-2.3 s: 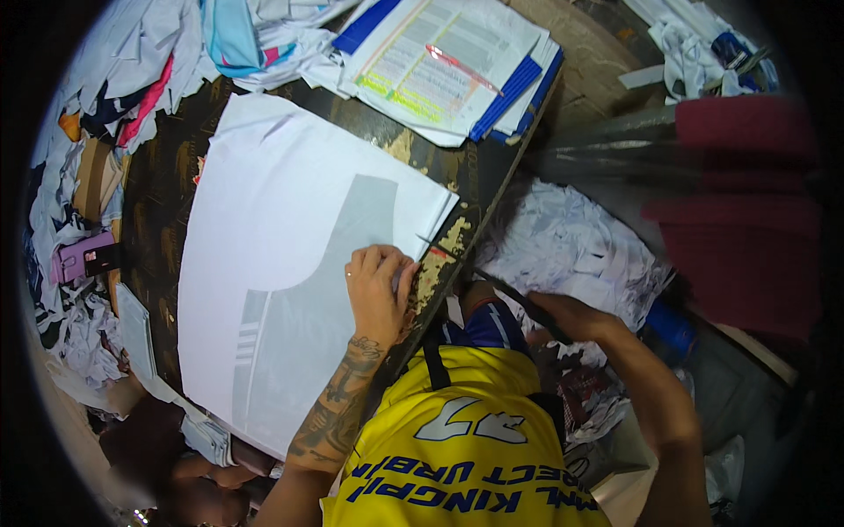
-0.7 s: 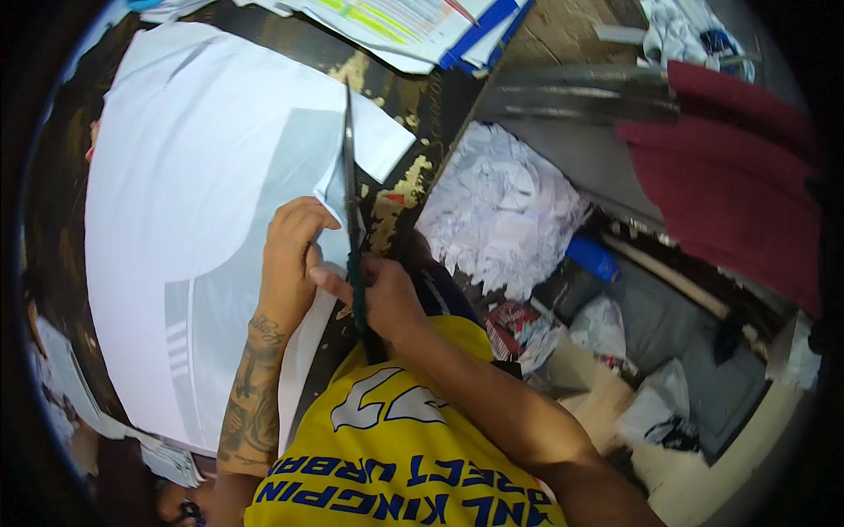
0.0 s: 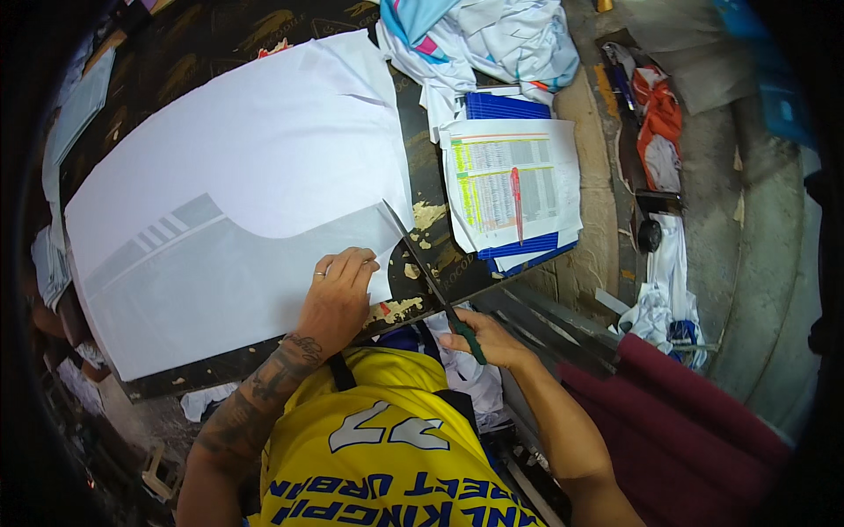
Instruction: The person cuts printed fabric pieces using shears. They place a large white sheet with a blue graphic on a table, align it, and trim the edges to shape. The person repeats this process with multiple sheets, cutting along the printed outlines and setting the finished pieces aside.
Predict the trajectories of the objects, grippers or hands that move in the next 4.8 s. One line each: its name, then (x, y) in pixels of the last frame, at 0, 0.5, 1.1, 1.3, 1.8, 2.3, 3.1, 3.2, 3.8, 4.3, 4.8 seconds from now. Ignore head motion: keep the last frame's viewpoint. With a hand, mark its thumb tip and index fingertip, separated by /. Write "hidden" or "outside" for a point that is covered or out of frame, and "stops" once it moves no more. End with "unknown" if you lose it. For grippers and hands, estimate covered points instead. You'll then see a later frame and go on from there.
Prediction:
large green-handled shears: (434, 285) (429, 280) (472, 207) (446, 189) (446, 185) (429, 189) (399, 200) (399, 202) (382, 247) (321, 270) (282, 261)
left hand: (359, 295)/(370, 271) (360, 302)/(374, 273) (411, 283)/(402, 252) (418, 277)/(404, 250) (421, 279)/(405, 249) (420, 278)/(407, 250) (424, 277)/(410, 246) (424, 277)/(410, 247) (322, 340)/(319, 325) (312, 352)/(316, 340) (318, 360)/(328, 344)
right hand: (439, 341)/(448, 333) (425, 336)/(452, 342) (515, 240)/(524, 225) (503, 207)/(512, 178) (507, 208)/(517, 171) (478, 219)/(497, 183) (445, 231)/(465, 194) (448, 238)/(468, 200) (412, 303)/(445, 271) (328, 340)/(367, 322) (271, 325)/(300, 325)

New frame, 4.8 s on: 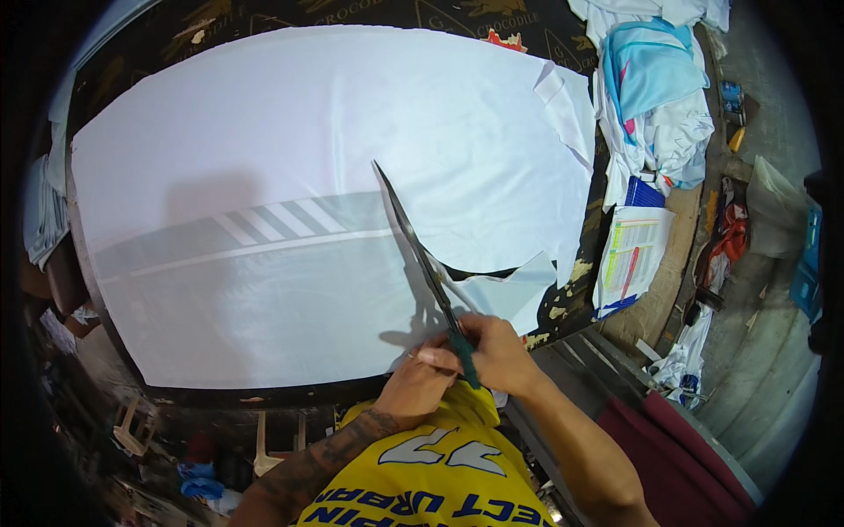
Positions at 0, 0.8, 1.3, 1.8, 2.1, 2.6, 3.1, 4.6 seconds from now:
large green-handled shears: (433, 279) (471, 181) (468, 174) (394, 174) (353, 177) (317, 179) (250, 186) (545, 331)
white fabric panel with pale blue jersey print: (277, 290) (277, 290) (277, 290) (267, 291) (259, 290) (258, 279) (271, 264) (271, 264)
large white fabric offcut: hidden (362, 100) (362, 100) (362, 100) (362, 100) (362, 100) (362, 100) (453, 95)
left hand: (447, 381)/(457, 365) (399, 279)/(381, 235) (401, 280)/(385, 235) (410, 280)/(394, 235) (418, 283)/(404, 238) (421, 279)/(408, 238) (431, 287)/(416, 237) (408, 96)/(358, 49)
right hand: (426, 354)/(441, 349) (537, 231)/(549, 190) (520, 231)/(545, 190) (454, 234)/(491, 182) (408, 243)/(455, 190) (367, 241)/(414, 187) (292, 244)/(338, 186) (525, 354)/(523, 373)

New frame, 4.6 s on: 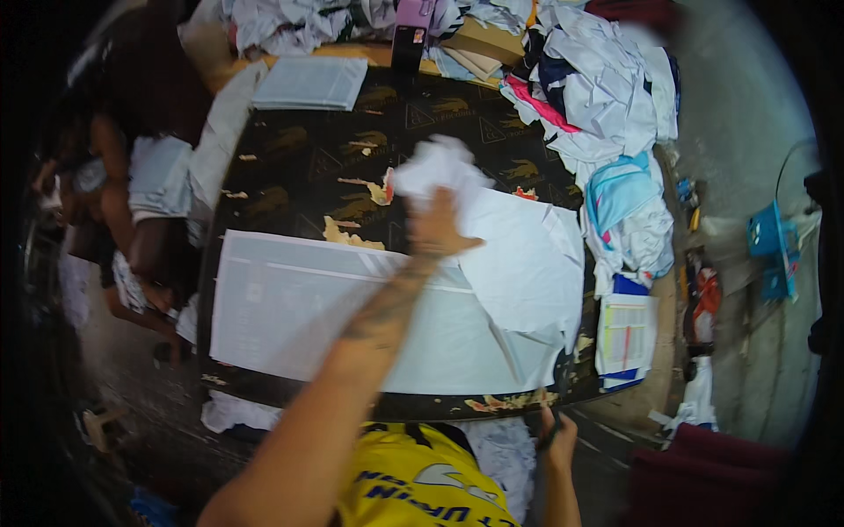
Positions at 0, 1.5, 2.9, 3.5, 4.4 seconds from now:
large green-handled shears: (559, 389) (436, 442) (465, 406) (491, 386) (629, 367)
white fabric panel with pale blue jersey print: (363, 316) (379, 308) (369, 316) stops
left hand: (471, 227)/(444, 193) (479, 388)/(479, 380) (466, 361)/(477, 342) (458, 364)/(469, 345) (545, 465)/(556, 449)
right hand: (544, 408)/(544, 427) (402, 468)/(401, 473) (442, 405)/(423, 423) (466, 381)/(450, 407) (604, 403)/(603, 414)

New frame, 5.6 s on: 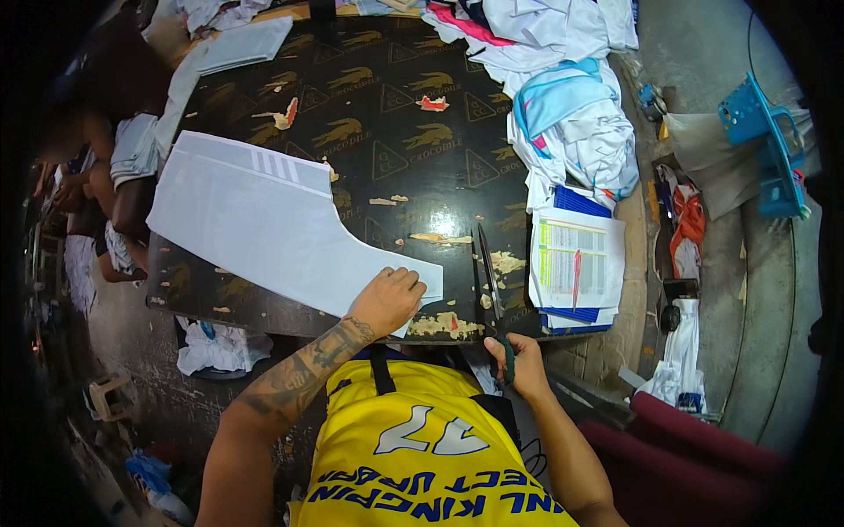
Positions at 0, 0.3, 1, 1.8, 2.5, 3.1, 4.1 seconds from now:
large green-handled shears: (494, 300) (494, 308) (462, 358) (445, 348) (430, 332) (416, 315) (468, 294)
white fabric panel with pale blue jersey print: (277, 231) (269, 232) (281, 246) (286, 249) (289, 253) (290, 256) (288, 247)
left hand: (416, 302)/(415, 293) (297, 269)/(293, 266) (383, 331)/(382, 319) (386, 336)/(390, 323) (387, 336)/(390, 325) (390, 339)/(392, 327) (419, 328)/(415, 292)
right hand: (485, 340)/(500, 362) (497, 354)/(518, 366) (483, 401)/(496, 389) (450, 396)/(480, 394) (432, 383)/(460, 386) (413, 363)/(444, 365) (483, 331)/(503, 318)

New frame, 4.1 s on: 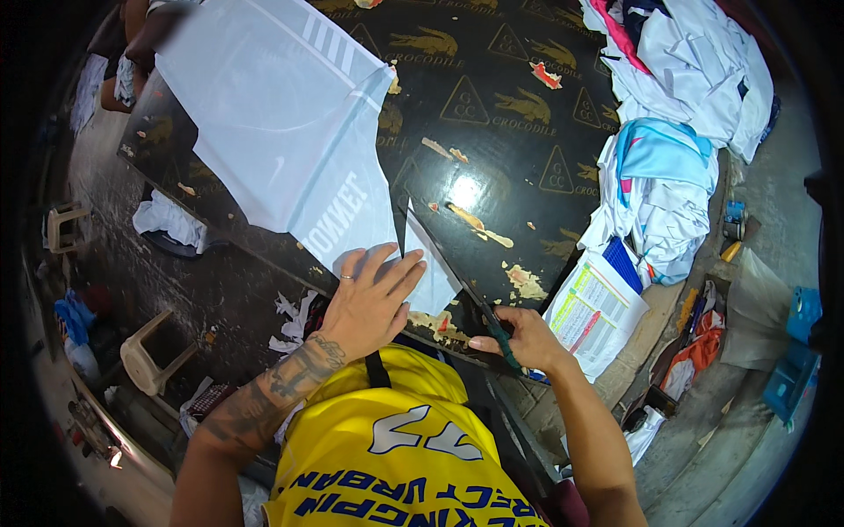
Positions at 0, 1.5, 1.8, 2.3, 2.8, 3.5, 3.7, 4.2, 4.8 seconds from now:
large green-handled shears: (472, 295) (394, 230) (385, 230) (372, 228) (361, 201) (358, 170) (359, 161) (440, 187) (589, 316)
white fabric panel with pale blue jersey print: (297, 145) (267, 96) (266, 93) (275, 97) (273, 88) (277, 81) (275, 80) (275, 89) (293, 115)
thin white fabric strip: hidden hidden hidden hidden (384, 114) (384, 114) (384, 114) (478, 129) (501, 401)
left hand: (403, 309)/(420, 268) (353, 194)/(358, 190) (359, 195)/(366, 187) (329, 183)/(337, 174) (323, 189)/(333, 178) (313, 186)/(326, 176) (312, 187)/(324, 178) (323, 176)/(337, 167) (468, 402)/(488, 381)
right hand: (470, 345)/(493, 337) (377, 306)/(404, 316) (360, 292)/(389, 308) (336, 293)/(363, 313) (314, 264)/(339, 292) (302, 224)/(326, 259) (303, 214)/(327, 248) (397, 240)/(405, 264) (559, 345)/(573, 347)

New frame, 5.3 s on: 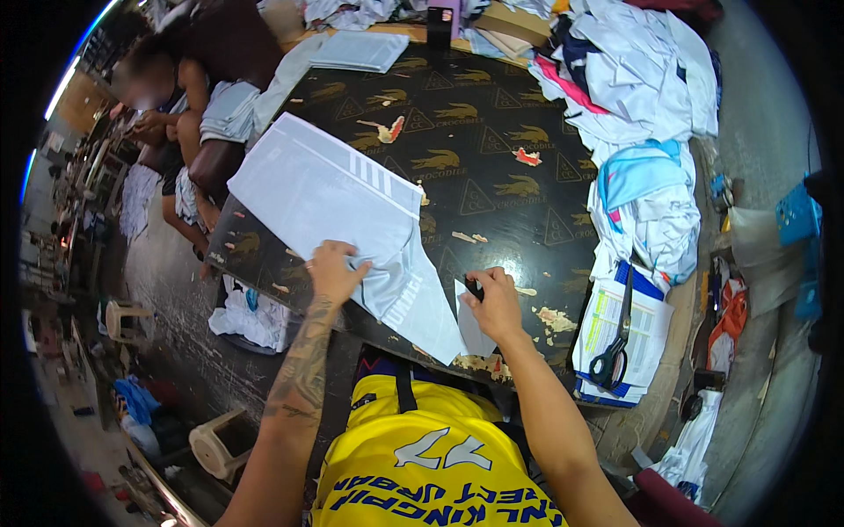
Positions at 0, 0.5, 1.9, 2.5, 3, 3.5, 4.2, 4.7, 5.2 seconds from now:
white fabric panel with pale blue jersey print: (346, 224) (345, 225) (336, 213) (300, 208) (317, 214) (315, 232) (354, 35) (362, 50) (362, 49)
small triangular pale blue fabric piece: (472, 323) (534, 316) (330, 228) hidden hidden hidden hidden hidden hidden
left hand: (356, 261)/(345, 251) (451, 331)/(453, 299) (428, 344)/(421, 331) (278, 228)/(268, 220) (323, 312)/(310, 303) (265, 227)/(261, 227) (319, 38)/(316, 32) (360, 57)/(355, 48) (412, 165)/(405, 134)
right hand: (469, 298)/(477, 286) (531, 298)/(539, 301) (494, 312)/(502, 304) (310, 142)/(322, 136) (405, 242)/(412, 250) (357, 180)/(366, 186) (391, 29)/(402, 24) (417, 81)/(429, 83) (583, 105)/(595, 113)

